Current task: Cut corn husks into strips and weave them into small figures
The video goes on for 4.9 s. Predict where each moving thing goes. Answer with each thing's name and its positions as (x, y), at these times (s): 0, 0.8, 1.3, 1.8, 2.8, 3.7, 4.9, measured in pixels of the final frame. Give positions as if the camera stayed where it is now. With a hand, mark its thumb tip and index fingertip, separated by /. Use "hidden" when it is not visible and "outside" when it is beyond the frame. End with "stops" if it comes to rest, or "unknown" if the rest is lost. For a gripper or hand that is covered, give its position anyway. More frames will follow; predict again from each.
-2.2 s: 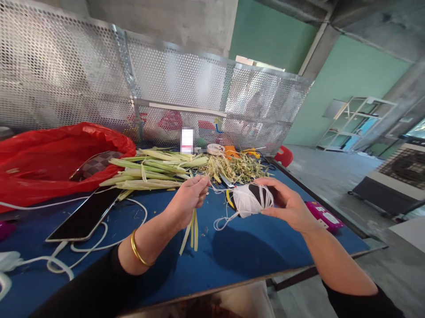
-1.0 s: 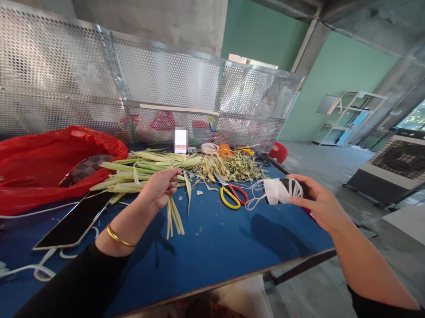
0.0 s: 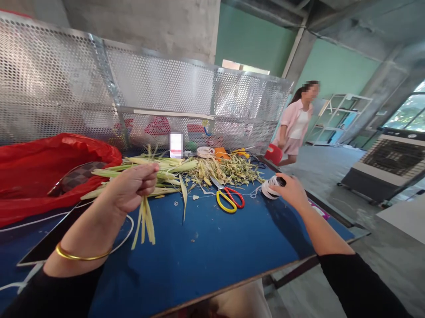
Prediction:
red and yellow handled scissors: (225, 194) (225, 194) (223, 194) (224, 204) (226, 239) (239, 197) (244, 195)
small bunch of corn husk strips: (144, 202) (167, 223) (145, 202) (141, 202) (142, 202) (155, 213) (196, 225)
short piece of white string: hidden hidden hidden hidden hidden (189, 189) (217, 195)
left hand: (158, 167)/(155, 171) (189, 180)/(184, 191) (156, 166)/(152, 170) (151, 165)/(146, 169) (152, 164)/(147, 168) (172, 174)/(167, 180) (208, 192)/(207, 199)
right hand: (271, 185)/(276, 175) (190, 211)/(187, 214) (234, 205)/(231, 196) unknown

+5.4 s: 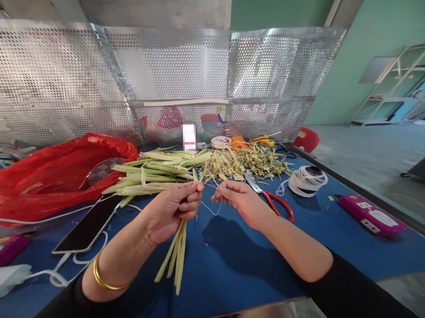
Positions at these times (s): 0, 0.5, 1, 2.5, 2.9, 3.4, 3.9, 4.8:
small bunch of corn husk strips: (182, 230) (184, 229) (189, 233) (193, 237) (196, 243) (193, 235) (192, 235) (194, 232)
short piece of white string: (211, 208) (222, 194) (230, 192) (229, 199) (227, 206) (230, 197) (228, 197) (226, 197)
left hand: (201, 186)/(199, 192) (203, 187)/(204, 194) (207, 192)/(206, 198) (210, 197)/(208, 200) (217, 202)/(216, 207) (209, 197)/(209, 200) (207, 195)/(208, 200) (211, 196)/(214, 202)
right hand: (219, 189)/(219, 198) (222, 191)/(223, 195) (243, 172)/(238, 177) (246, 168)/(243, 162) (217, 192)/(220, 194) (243, 179)/(240, 177) (236, 186)/(238, 189) (229, 189)/(227, 186)

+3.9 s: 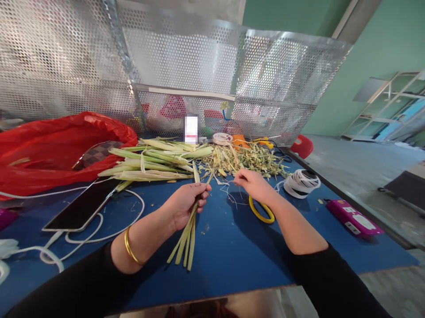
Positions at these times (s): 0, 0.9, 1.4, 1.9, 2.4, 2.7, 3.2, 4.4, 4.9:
small bunch of corn husk strips: (191, 223) (193, 220) (186, 220) (220, 206) (217, 204) (218, 193) (187, 188) (172, 189) (168, 196)
short piece of white string: (228, 191) (227, 189) (230, 187) (231, 188) (231, 189) (228, 191) (209, 188) (220, 193) (209, 188)
left hand: (208, 186)/(209, 191) (212, 187)/(215, 193) (214, 184)/(216, 193) (219, 205)/(222, 215) (218, 203)/(220, 214) (221, 193)/(222, 205) (204, 178)/(205, 187) (201, 193)/(205, 198) (204, 179)/(205, 184)
right hand: (235, 181)/(237, 184) (231, 182)/(229, 179) (244, 169)/(242, 174) (241, 175)/(236, 179) (249, 178)/(241, 179) (233, 179)/(232, 184) (215, 202)/(214, 209) (226, 190)/(223, 197) (215, 200)/(214, 207)

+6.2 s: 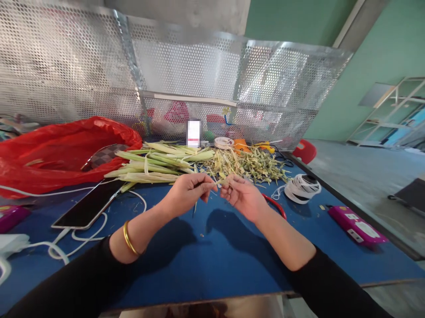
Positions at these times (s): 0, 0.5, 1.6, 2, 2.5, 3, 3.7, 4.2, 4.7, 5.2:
small bunch of corn husk strips: (199, 187) (176, 189) (205, 203) (168, 198) (174, 199) (176, 219) (184, 244) (185, 236) (183, 232) (183, 231)
short piece of white string: (218, 185) (217, 194) (224, 202) (212, 188) (210, 203) (216, 198) (212, 204) (209, 206) stops
left hand: (213, 185)/(213, 194) (207, 197)/(210, 204) (217, 203)/(219, 213) (206, 185)/(208, 191) (208, 200)/(207, 203) (207, 208)/(207, 209) (202, 211)/(206, 212) (203, 203)/(202, 208) (199, 200)/(201, 204) (209, 196)/(203, 206)
right hand: (227, 182)/(231, 185) (221, 195)/(223, 203) (228, 183)/(235, 190) (216, 195)/(216, 202) (213, 202)/(216, 211) (220, 193)/(221, 198) (218, 207)/(215, 210) (220, 214)/(216, 219) (221, 215)/(220, 223) (220, 214)/(219, 222)

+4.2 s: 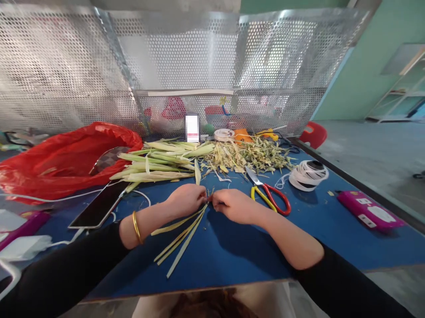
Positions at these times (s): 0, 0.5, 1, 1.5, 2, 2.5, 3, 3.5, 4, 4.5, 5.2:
short piece of white string: (209, 200) (209, 197) (207, 198) (212, 198) (215, 192) (215, 196) (214, 195) (215, 195) (212, 190) (209, 198) (210, 197)
left hand: (204, 198)/(203, 203) (200, 194)/(203, 198) (209, 190)/(203, 201) (210, 199)/(213, 199) (214, 201)/(212, 201) (215, 200)/(211, 200) (215, 201)/(211, 201) (216, 201)/(211, 199) (214, 193)/(209, 193) stops
right hand: (221, 207)/(217, 212) (221, 208)/(221, 216) (220, 207)/(220, 215) (217, 199)/(218, 205) (221, 182)/(216, 175) (218, 191)/(219, 194) (215, 191)/(214, 188) (217, 191)/(217, 194) (217, 189)/(217, 193) (211, 197)/(214, 202) (213, 196)/(217, 201)

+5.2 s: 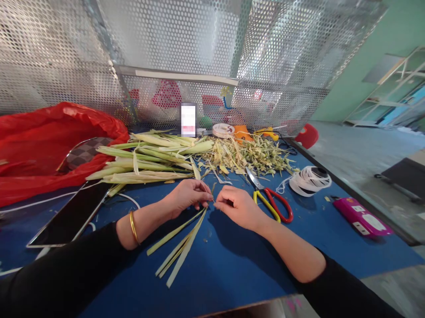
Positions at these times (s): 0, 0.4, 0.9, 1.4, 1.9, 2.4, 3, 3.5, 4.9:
left hand: (215, 198)/(210, 196) (214, 202)/(211, 199) (212, 196)/(210, 200) (213, 197)/(212, 200) (214, 197)/(212, 200) (211, 195)/(213, 199) (209, 197)/(209, 199) (206, 193)/(205, 198) (211, 184)/(204, 190)
right hand: (216, 204)/(221, 210) (220, 199)/(212, 187) (219, 200)/(214, 194) (217, 199)/(215, 201) (216, 201)/(216, 202) (219, 195)/(218, 197) (225, 204)/(221, 206) (222, 213)/(219, 216) (220, 197)/(221, 203)

